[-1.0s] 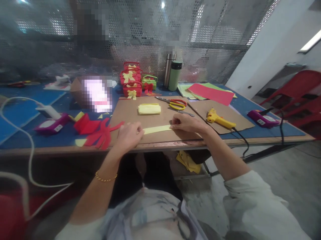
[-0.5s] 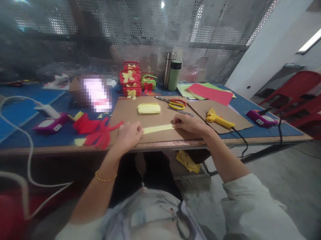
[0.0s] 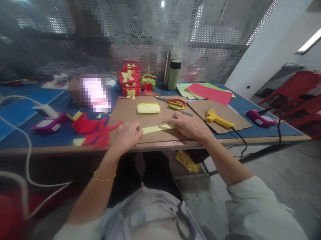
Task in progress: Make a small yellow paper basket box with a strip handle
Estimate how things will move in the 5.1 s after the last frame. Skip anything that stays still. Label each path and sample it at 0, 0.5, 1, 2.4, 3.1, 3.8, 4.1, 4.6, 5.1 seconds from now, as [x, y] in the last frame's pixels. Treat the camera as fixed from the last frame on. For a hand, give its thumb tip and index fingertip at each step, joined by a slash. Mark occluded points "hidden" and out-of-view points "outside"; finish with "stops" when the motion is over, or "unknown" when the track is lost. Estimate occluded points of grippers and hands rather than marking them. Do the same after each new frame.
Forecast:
left hand: [140, 130]/[139, 135] [140, 130]/[139, 134] [140, 130]/[140, 134] [131, 134]/[136, 137] [135, 143]/[140, 135] [140, 141]/[151, 131] [137, 142]/[147, 133] [131, 143]/[138, 135] [132, 142]/[137, 139]
right hand: [173, 123]/[164, 125] [168, 130]/[161, 132] [160, 138]/[156, 134] stops

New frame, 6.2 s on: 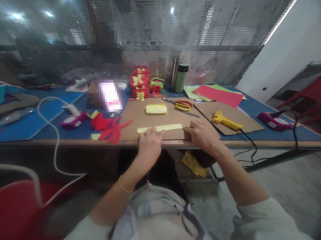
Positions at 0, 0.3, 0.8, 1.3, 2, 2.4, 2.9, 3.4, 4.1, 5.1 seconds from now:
yellow paper strip: [160, 128] [159, 128] [160, 129] [160, 128] [159, 127] [159, 128] [160, 127] [163, 124] [170, 135] [158, 130]
left hand: [157, 138]/[163, 132] [156, 137]/[162, 132] [150, 138]/[154, 133] [147, 139]/[151, 131] [163, 132]/[165, 130] [153, 135]/[155, 134] [155, 136]/[158, 135] [160, 138]/[162, 137] [166, 145]/[173, 144] [146, 130]/[150, 131]
right hand: [187, 134]/[184, 131] [183, 130]/[179, 130] [175, 135]/[172, 137] [178, 137]/[179, 135] [177, 136]/[177, 133] [175, 127]/[177, 131] [174, 127]/[174, 127] [177, 131]/[177, 131] [180, 137]/[168, 132] [167, 133]/[165, 133]

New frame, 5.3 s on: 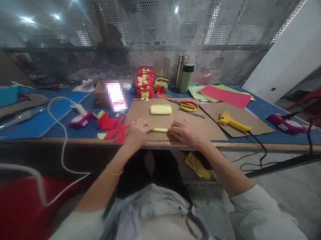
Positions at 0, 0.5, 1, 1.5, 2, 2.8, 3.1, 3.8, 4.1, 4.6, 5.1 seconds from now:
left hand: [149, 129]/[154, 129] [153, 130]/[152, 133] [153, 127]/[152, 132] [153, 127]/[150, 130] [152, 128]/[150, 130] [150, 128]/[149, 129] [149, 128]/[147, 128] [149, 128]/[153, 130] [152, 134]/[156, 132] [156, 134]/[163, 130] [157, 133]/[167, 129]
right hand: [169, 132]/[168, 134] [169, 131]/[169, 136] [170, 128]/[170, 132] [169, 129]/[172, 132] [169, 129]/[173, 132] [169, 129]/[174, 131] [169, 129]/[174, 131] [170, 129]/[173, 129] [169, 129]/[174, 130] [170, 129]/[174, 130] [178, 129]/[180, 130]

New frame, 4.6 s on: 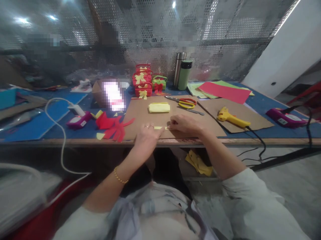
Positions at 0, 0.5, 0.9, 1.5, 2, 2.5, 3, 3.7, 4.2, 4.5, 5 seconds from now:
left hand: [155, 132]/[162, 128] [156, 131]/[166, 128] [156, 131]/[166, 128] [161, 132]/[165, 131] [166, 132]/[176, 129] [167, 132]/[177, 127] [168, 132]/[176, 128] [170, 134]/[175, 130] [168, 135]/[177, 128] stops
right hand: [169, 127]/[173, 128] [177, 127]/[179, 128] [179, 126]/[180, 127] [180, 126]/[184, 127] [194, 119]/[191, 122] [179, 137]/[178, 132] [178, 139]/[179, 131] [179, 142]/[184, 133] [176, 144]/[185, 134] [174, 144]/[184, 134] [176, 143]/[182, 134]

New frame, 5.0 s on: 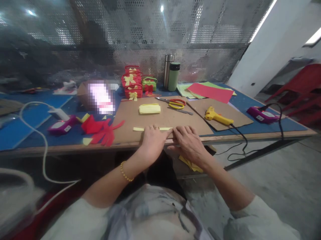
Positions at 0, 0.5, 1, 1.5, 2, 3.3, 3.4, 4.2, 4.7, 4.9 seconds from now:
left hand: [160, 135]/[170, 129] [157, 136]/[162, 130] [156, 136]/[158, 131] [157, 137]/[161, 129] [147, 136]/[148, 132] [137, 137]/[145, 129] [137, 137]/[145, 130] [142, 139]/[150, 130] [142, 138]/[146, 131] [149, 137]/[149, 136]
right hand: [168, 144]/[173, 134] [166, 145]/[172, 134] [165, 145]/[166, 131] stops

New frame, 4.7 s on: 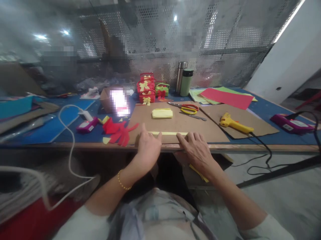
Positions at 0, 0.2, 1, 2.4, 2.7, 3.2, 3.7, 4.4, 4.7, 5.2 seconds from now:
left hand: [154, 140]/[158, 134] [161, 139]/[161, 139] [172, 141]/[173, 136] [170, 140]/[173, 133] [170, 140]/[174, 133] [170, 141]/[172, 136] [146, 139]/[150, 138] [153, 140]/[159, 134] [152, 140]/[157, 133] [149, 138]/[152, 135]
right hand: [178, 150]/[178, 135] [178, 151]/[178, 135] [177, 150]/[178, 134] [183, 146]/[191, 141] [183, 146]/[191, 139] [175, 151]/[174, 135] [175, 151]/[175, 136] [174, 150]/[172, 137] [174, 150]/[172, 137] [181, 149]/[181, 138]

